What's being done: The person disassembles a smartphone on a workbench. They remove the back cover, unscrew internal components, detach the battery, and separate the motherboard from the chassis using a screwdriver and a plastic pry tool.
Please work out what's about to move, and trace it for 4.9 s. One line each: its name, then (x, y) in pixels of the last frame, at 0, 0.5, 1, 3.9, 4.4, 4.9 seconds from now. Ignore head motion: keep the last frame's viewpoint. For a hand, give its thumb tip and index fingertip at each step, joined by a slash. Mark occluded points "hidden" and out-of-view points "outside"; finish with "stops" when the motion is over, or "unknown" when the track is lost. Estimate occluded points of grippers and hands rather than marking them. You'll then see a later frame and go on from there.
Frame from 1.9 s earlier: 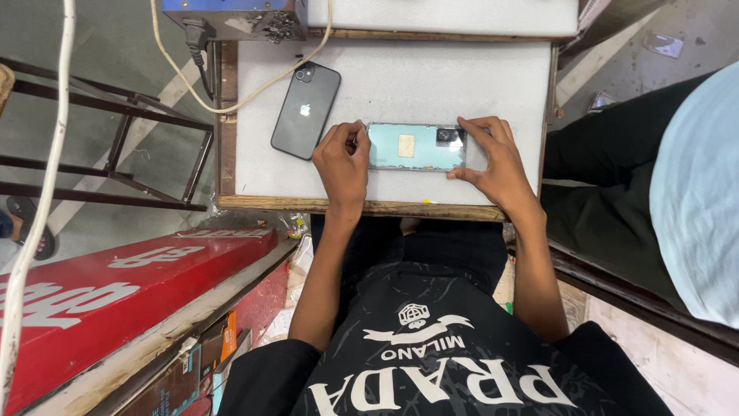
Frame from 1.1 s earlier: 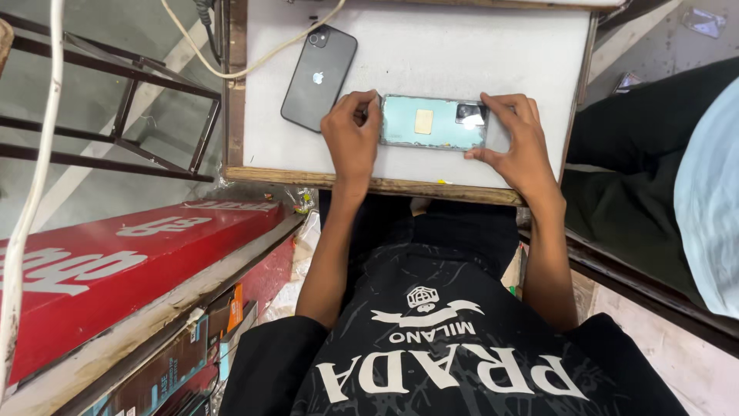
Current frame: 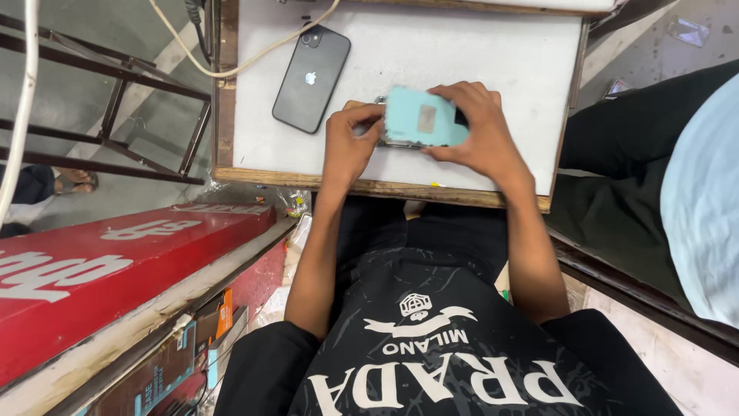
teal phone back cover with grey inside: (425, 118) (572, 63) (516, 72) (428, 63) stops
small metal pry blade: hidden (395, 113) (384, 70) (351, 83) stops
left hand: (387, 120)/(392, 105) (395, 112)/(394, 102) (375, 70)/(377, 59) (352, 107)/(358, 90) (354, 105)/(360, 89) (381, 106)/(364, 68)
right hand: (427, 159)/(433, 98) (553, 94)/(538, 62) (526, 86)/(545, 69) unknown

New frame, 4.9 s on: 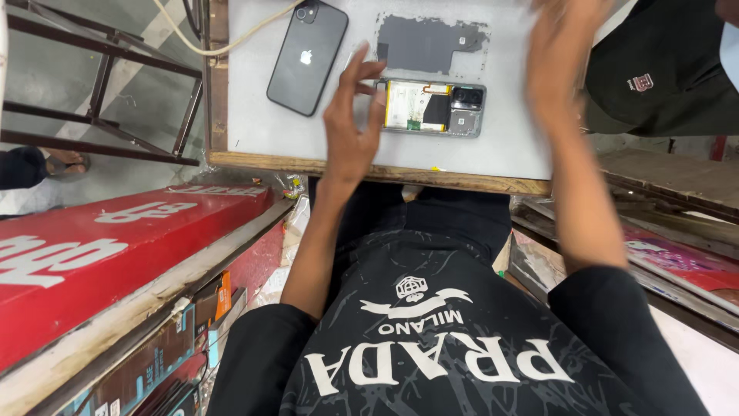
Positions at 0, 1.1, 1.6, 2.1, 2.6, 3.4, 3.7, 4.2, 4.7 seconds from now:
red precision screwdriver: hidden (405, 78) (406, 77) (411, 76) (466, 70) (327, 78) (343, 80) (355, 105) (370, 111)
black camera lens cover: (466, 97) hidden (491, 56) (469, 61) (471, 59) stops
left hand: (385, 91)/(367, 49) (411, 73)/(387, 35) (412, 76)/(389, 37) (423, 77)/(395, 34) (475, 76)/(470, 28) (337, 74)/(285, 52) (351, 75)/(297, 45) (365, 104)/(338, 69) (370, 117)/(369, 85)
right hand: (507, 41)/(498, 31) (452, 113)/(468, 88) (510, 56)/(498, 36) (488, 50)/(477, 39) (477, 116)/(493, 90) (463, 141)/(491, 84) stops

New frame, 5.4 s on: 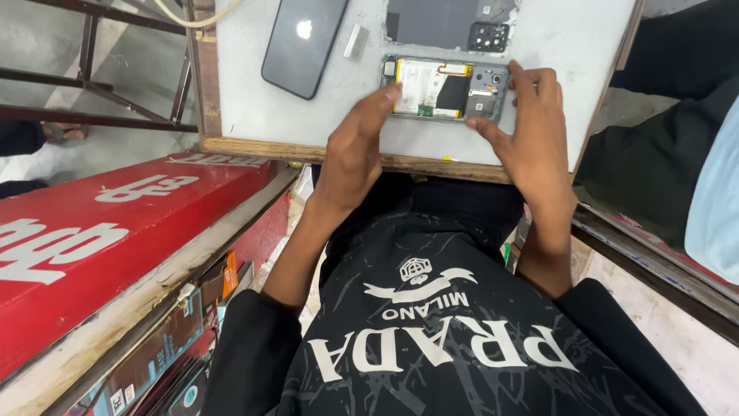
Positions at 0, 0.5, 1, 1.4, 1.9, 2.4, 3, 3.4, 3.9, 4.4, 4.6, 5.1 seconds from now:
red precision screwdriver: (375, 104) (377, 101) (373, 106) (379, 111) (372, 95) (380, 90) (388, 88) (393, 87) (396, 88) (392, 84) (394, 78) (389, 79)
left hand: (378, 116)/(389, 90) (384, 108)/(373, 80) (388, 108)/(377, 77) (384, 111)/(378, 74) (380, 97)/(359, 56) (378, 99)/(381, 54) (397, 91)/(402, 52) (397, 92)/(403, 55) (396, 91)/(402, 52) (401, 78)/(392, 41) (398, 90)/(397, 41) (399, 89)/(396, 38)
right hand: (469, 128)/(513, 62) (458, 112)/(475, 74) (404, 122)/(399, 96) (406, 113)/(400, 102) (407, 111)/(408, 94) (415, 112)/(418, 96) (416, 111)/(419, 97) (418, 110)/(421, 97) (419, 110)/(421, 96) (417, 108)/(418, 94) stops

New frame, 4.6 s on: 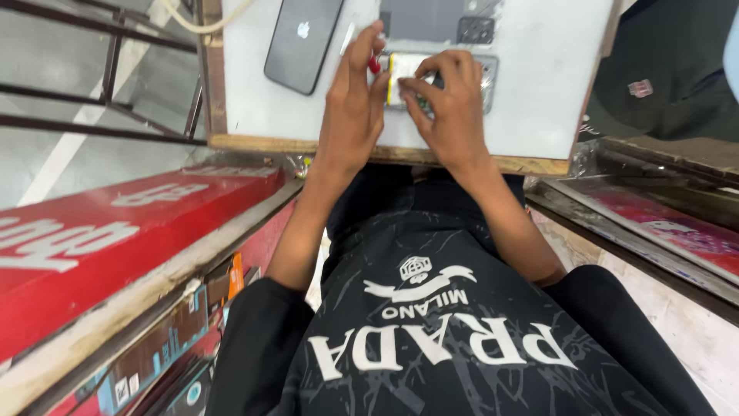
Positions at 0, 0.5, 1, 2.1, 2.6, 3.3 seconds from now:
red precision screwdriver: (375, 65) (371, 67) (378, 74) (333, 61) (332, 68) (332, 68)
left hand: (383, 80)/(376, 29) (383, 79)/(375, 28) (380, 87)/(378, 42) (344, 79)/(319, 21) (386, 90)/(377, 47) (406, 123)/(395, 48)
right hand: (403, 95)/(403, 81) (401, 94)/(401, 81) (402, 93)/(400, 80) (513, 37)/(508, 18) (500, 93)/(498, 73) (500, 82)/(497, 53)

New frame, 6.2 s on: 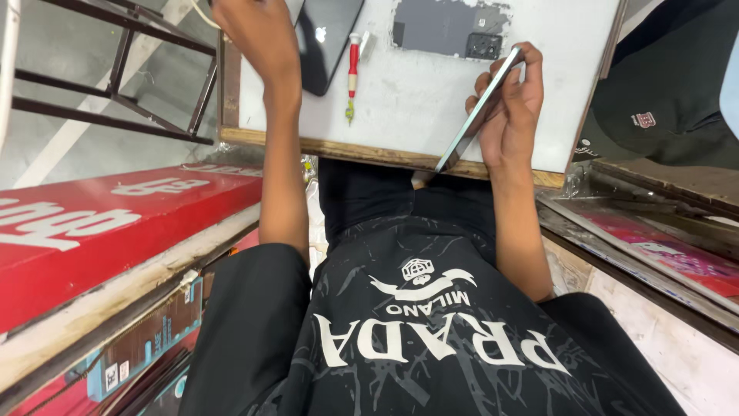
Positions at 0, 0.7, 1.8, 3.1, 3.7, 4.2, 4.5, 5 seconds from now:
teal smartphone body: (478, 110) (479, 112) (494, 98) (475, 112) (475, 108) (472, 104) (473, 108) (476, 113)
small metal pry blade: (367, 46) hidden hidden (473, 82) (418, 52) (375, 29) stops
left hand: outside (388, 37)/(382, 29) (478, 98)/(481, 69) (465, 82)/(471, 67) (396, 46)/(393, 38) (451, 67)/(456, 51) (459, 66)/(462, 49) (455, 77)/(464, 55)
right hand: (514, 75)/(515, 51) (514, 73)/(513, 48) (505, 85)/(524, 60) (503, 83)/(513, 58) (492, 69)/(502, 51) (481, 61)/(497, 48) stops

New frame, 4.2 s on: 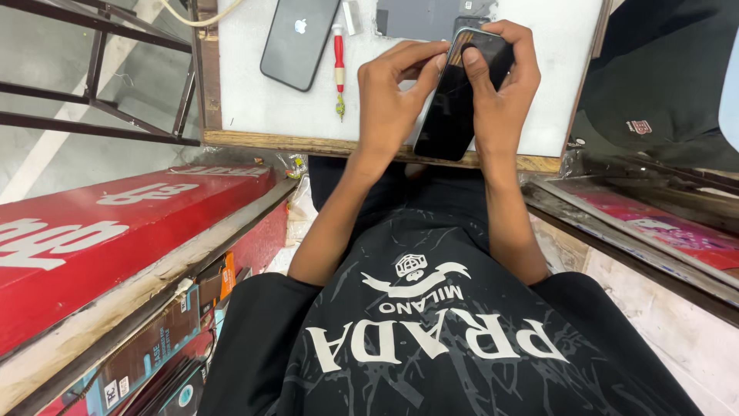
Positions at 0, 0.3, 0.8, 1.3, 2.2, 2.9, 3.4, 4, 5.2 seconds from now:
teal smartphone body: (460, 96) (461, 100) (464, 106) (469, 120) (468, 129) (468, 109) (471, 105) (473, 96) (467, 109)
SIM card tray: hidden hidden hidden hidden hidden hidden (429, 49) (412, 16) (412, 16)
left hand: (436, 58)/(440, 41) (444, 57)/(446, 39) (440, 68)/(449, 45) (440, 95)/(442, 70) (437, 104)/(432, 83) (439, 67)/(444, 60) (419, 46)/(431, 39) (454, 44)/(455, 37) (483, 60)/(486, 46)
right hand: (466, 50)/(482, 36) (462, 54)/(481, 38) (466, 56)/(479, 40) (459, 74)/(468, 55) (454, 82)/(457, 65) (458, 62)/(473, 48) (466, 53)/(478, 41) (496, 47)/(503, 32) (491, 64)/(493, 48)

